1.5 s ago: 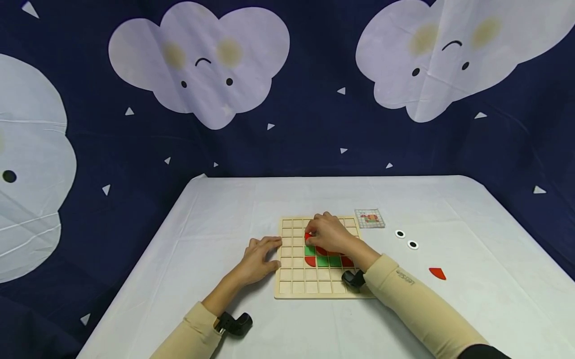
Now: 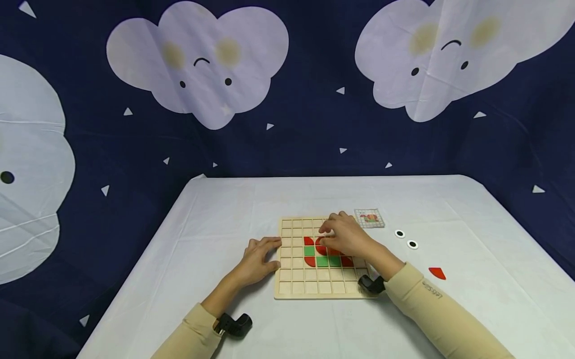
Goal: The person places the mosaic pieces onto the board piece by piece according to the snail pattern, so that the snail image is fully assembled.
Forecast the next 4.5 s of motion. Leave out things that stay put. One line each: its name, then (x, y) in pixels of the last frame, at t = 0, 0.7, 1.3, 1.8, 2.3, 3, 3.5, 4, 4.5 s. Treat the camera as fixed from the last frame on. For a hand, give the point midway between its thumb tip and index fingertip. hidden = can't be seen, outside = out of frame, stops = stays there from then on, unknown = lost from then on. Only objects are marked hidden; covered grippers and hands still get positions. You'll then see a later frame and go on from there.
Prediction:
red quarter-circle tile: (437, 273) (437, 273) (437, 273) (430, 269) (428, 269) (353, 244) (306, 237) (297, 240) (297, 242)
right hand: (321, 239) (409, 251) (447, 271) (433, 270) (431, 271) (358, 245) (309, 238) (300, 241) (303, 243)

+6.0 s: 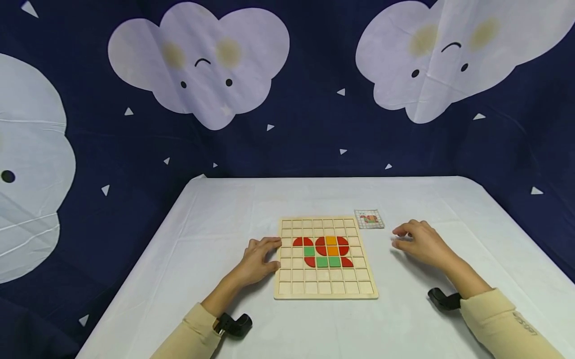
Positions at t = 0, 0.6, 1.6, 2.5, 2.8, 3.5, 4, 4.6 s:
round black-and-white eye piece: hidden (412, 244) (406, 244) (329, 230) (314, 229) (307, 231) stops
right hand: (394, 239) (411, 245) (406, 245) (330, 233) (314, 232) (307, 233) (307, 233) (342, 221)

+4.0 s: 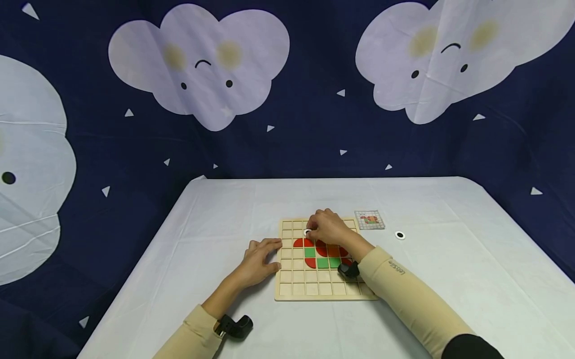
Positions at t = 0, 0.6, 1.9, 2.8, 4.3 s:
round black-and-white eye piece: (400, 235) hidden (399, 234) (368, 227) (296, 231)
right hand: (307, 234) (342, 222) (400, 234) (371, 228) (296, 234)

